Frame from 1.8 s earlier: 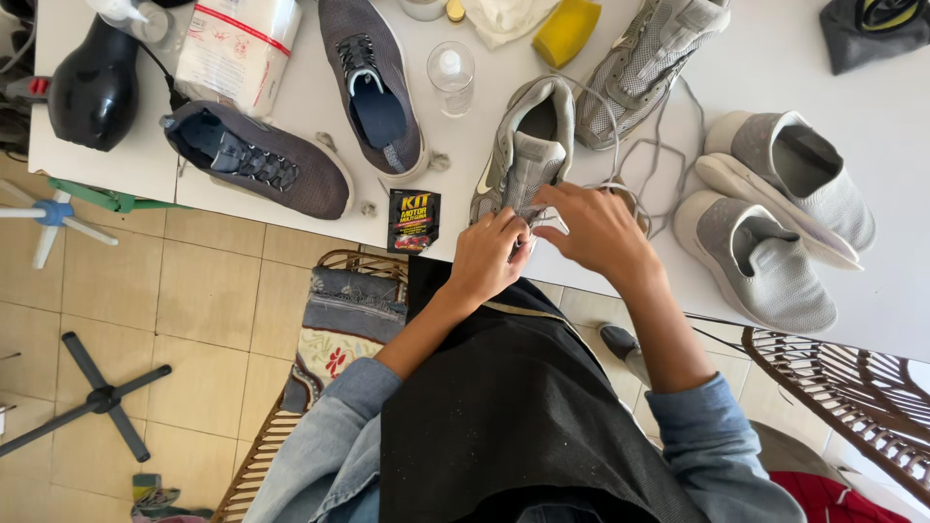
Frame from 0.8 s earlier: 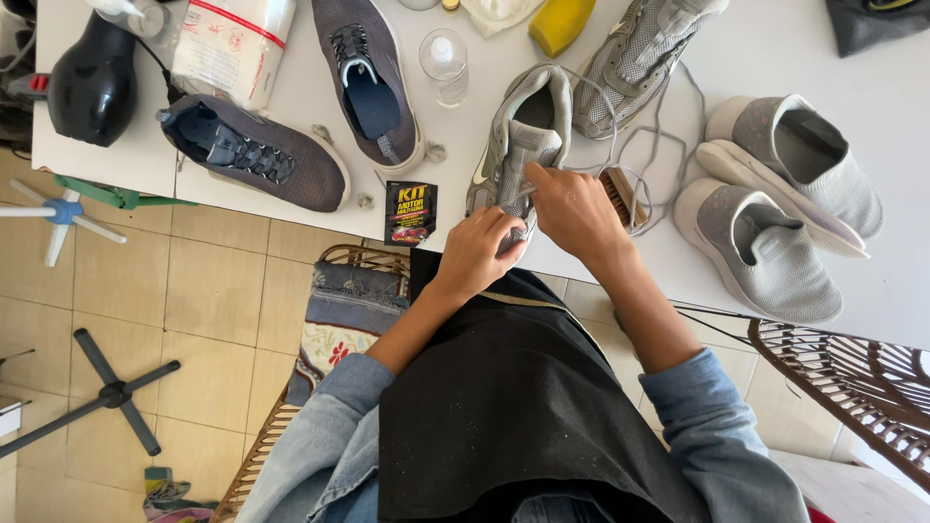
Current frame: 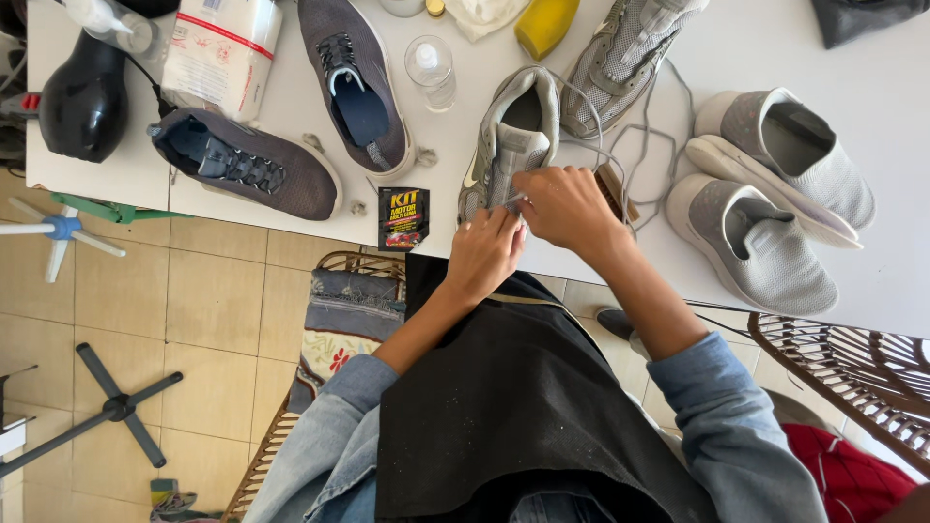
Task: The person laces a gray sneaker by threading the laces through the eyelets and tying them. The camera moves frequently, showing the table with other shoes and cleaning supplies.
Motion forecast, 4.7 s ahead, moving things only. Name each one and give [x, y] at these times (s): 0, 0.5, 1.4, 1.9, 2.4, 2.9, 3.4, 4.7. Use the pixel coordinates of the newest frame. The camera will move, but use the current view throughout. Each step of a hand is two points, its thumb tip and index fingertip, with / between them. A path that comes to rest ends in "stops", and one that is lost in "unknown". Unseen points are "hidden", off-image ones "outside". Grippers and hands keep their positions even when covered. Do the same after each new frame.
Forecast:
gray mesh sneaker: [513, 160] [509, 161] [508, 163] [510, 164] [510, 165] [510, 165] [511, 166] [481, 240]
gray shoelace: [520, 198] [558, 149] [534, 180] [523, 205] [519, 206] [518, 199] [521, 208] [535, 337]
left hand: [521, 227]/[515, 232] [514, 240]/[510, 234] [504, 232]/[510, 224] [494, 225]/[491, 218] [489, 223]/[485, 220] [480, 218]/[490, 201] [499, 237]/[491, 210] unknown
right hand: [523, 207]/[524, 196] [513, 205]/[509, 196] [547, 226]/[535, 191] [515, 226]/[518, 224] [517, 227]/[519, 225] [506, 213]/[511, 203] [514, 239]/[534, 243] [788, 328]/[698, 312]

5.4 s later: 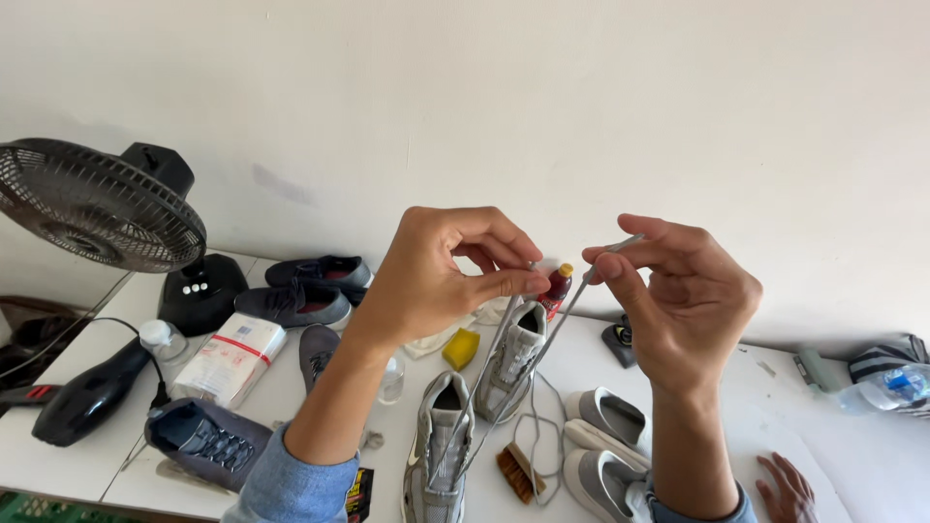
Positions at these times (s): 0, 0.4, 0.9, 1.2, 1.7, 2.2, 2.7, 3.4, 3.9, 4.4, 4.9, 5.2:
gray mesh sneaker: [440, 453] [440, 453] [442, 444] [443, 450] [448, 438] [446, 448] [449, 435] [448, 458] [450, 445] stops
gray shoelace: [511, 395] [486, 402] [455, 441] [452, 459] [466, 479] [469, 481] [483, 445] [467, 475] [487, 429] stops
left hand: [551, 288]/[537, 264] [505, 265]/[501, 254] [427, 503]/[428, 487] [408, 489]/[411, 497] [453, 471]/[455, 479] [437, 522]/[436, 503] [455, 471]/[477, 443] outside/[443, 506] outside/[447, 519] outside stops
right hand: [604, 254]/[625, 225] [537, 281]/[524, 272] [458, 514]/[453, 510] [452, 499]/[450, 495] [456, 499]/[461, 499] [463, 500]/[451, 504] [455, 503]/[456, 500] [455, 515]/[454, 518] [446, 493]/[453, 471] [446, 488]/[462, 485] [438, 491]/[446, 485] [439, 479]/[446, 482]

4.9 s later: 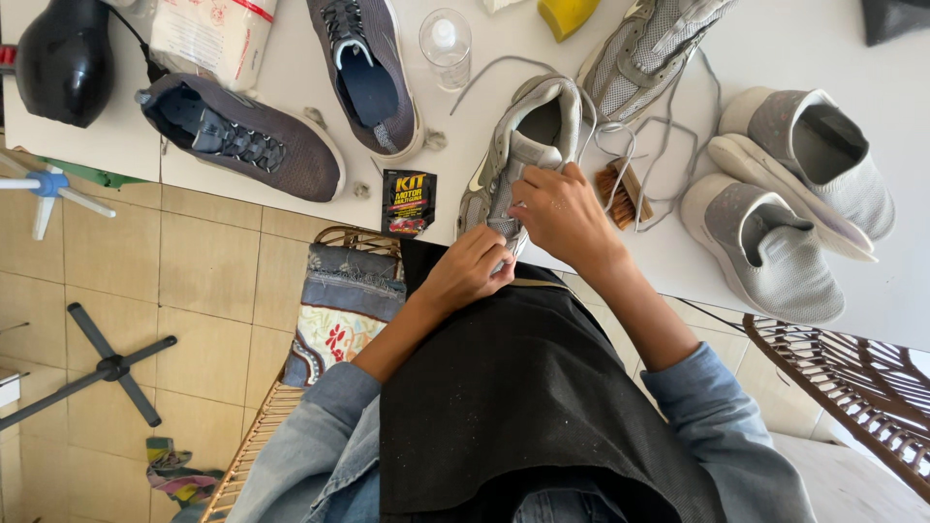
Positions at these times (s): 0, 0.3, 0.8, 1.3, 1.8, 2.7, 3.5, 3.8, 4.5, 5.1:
gray mesh sneaker: [523, 163] [523, 164] [521, 170] [525, 175] [525, 165] [532, 162] [533, 152] [531, 163] [532, 153] [519, 237]
gray shoelace: [584, 142] [584, 141] [583, 140] [542, 216] [525, 214] [541, 185] [501, 268] [490, 264] [468, 275] [566, 265]
left hand: [509, 252]/[501, 262] [506, 249]/[502, 253] [514, 245]/[510, 240] [511, 247]/[510, 237] [504, 228]/[505, 224] [502, 237]/[508, 203] [523, 249]/[517, 246] [501, 273]/[506, 271] [535, 328]/[534, 299] unknown
right hand: [511, 211]/[522, 205] [513, 201]/[522, 206] [528, 176]/[535, 181] [546, 150]/[544, 152] [549, 159]/[555, 158] [519, 213]/[525, 216] [486, 338]/[506, 324] [528, 231]/[555, 194] [562, 216]/[540, 226] [584, 352]/[568, 345]

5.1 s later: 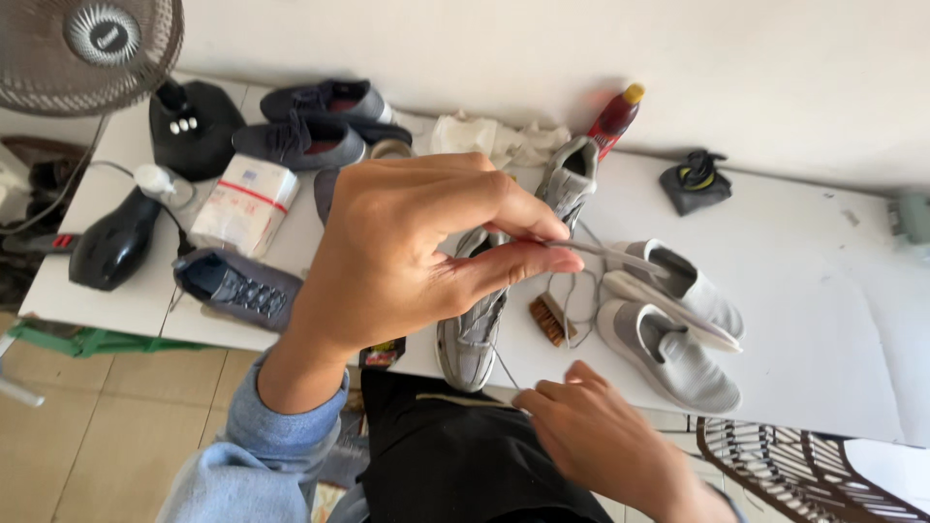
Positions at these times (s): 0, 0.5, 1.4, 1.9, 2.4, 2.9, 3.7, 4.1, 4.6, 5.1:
gray mesh sneaker: [474, 317] [474, 317] [474, 317] [478, 296] [480, 292] stops
gray shoelace: [501, 312] [562, 372] [564, 224] [498, 322] [497, 324] [495, 325] [476, 331] [484, 327] [507, 311] [506, 328]
left hand: [581, 264]/[553, 242] [670, 193]/[637, 153] [531, 78]/[529, 59] [475, 370]/[464, 337] [485, 365]/[476, 341] [495, 359]/[486, 354] [488, 366]/[481, 361] [486, 370]/[485, 350] [490, 321]/[498, 312] [486, 326]/[488, 319]
right hand: [534, 415]/[522, 414] [713, 236]/[706, 224] [604, 122]/[588, 106] [487, 359]/[482, 348] [479, 356]/[490, 360] [498, 346]/[504, 333] [483, 335]/[486, 324] [484, 312]/[482, 307] [486, 347]/[498, 348] [491, 360]/[499, 371]

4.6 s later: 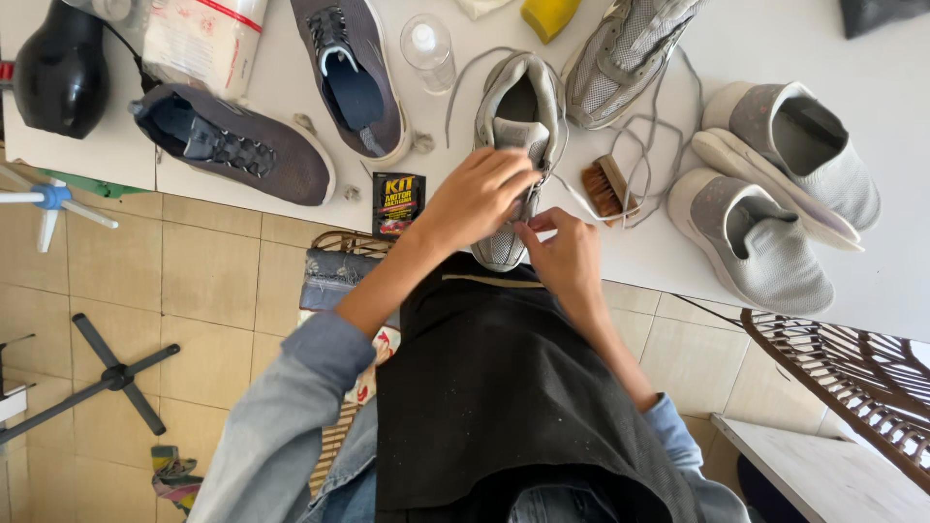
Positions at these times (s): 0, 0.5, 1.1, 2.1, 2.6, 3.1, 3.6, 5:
gray shoelace: [549, 182] [546, 199] [543, 206] [537, 196] [541, 204] [546, 200] [540, 199] [501, 226]
left hand: [524, 195]/[536, 184] [519, 198]/[522, 189] [522, 205]/[523, 193] [512, 205]/[520, 192] [515, 207]/[517, 200] [514, 201]/[520, 191] [508, 239]/[505, 219] [483, 228]/[475, 225]
right hand: [517, 226]/[532, 227] [523, 238]/[531, 252] [535, 228]/[536, 232] [518, 232]/[525, 235] [531, 231]/[526, 235] [524, 233]/[525, 240] [551, 225]/[555, 218] [521, 200]/[530, 194]

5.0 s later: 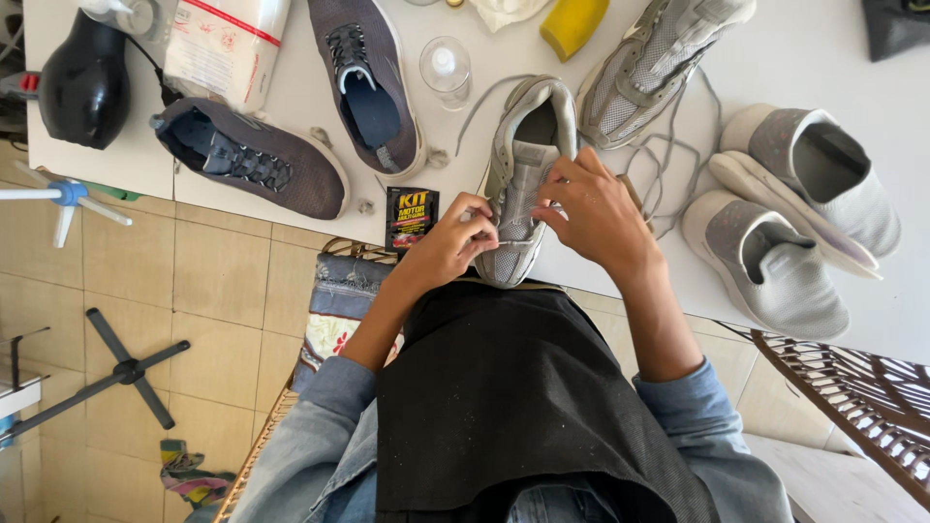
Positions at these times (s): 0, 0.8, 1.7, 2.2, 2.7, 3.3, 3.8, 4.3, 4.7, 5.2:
gray mesh sneaker: [526, 177] [528, 176] [519, 200] [519, 200] [519, 200] [519, 200] [525, 180] [533, 175] stops
gray shoelace: [516, 241] [518, 234] [497, 360] outside hidden [390, 419] [558, 212] [557, 212] [523, 241] [524, 238]
left hand: [497, 243]/[489, 239] [508, 251]/[501, 213] [502, 406]/[502, 406] unknown
right hand: [537, 216]/[546, 210] [530, 229]/[544, 225] [517, 349]/[549, 373] outside/[929, 397] unknown

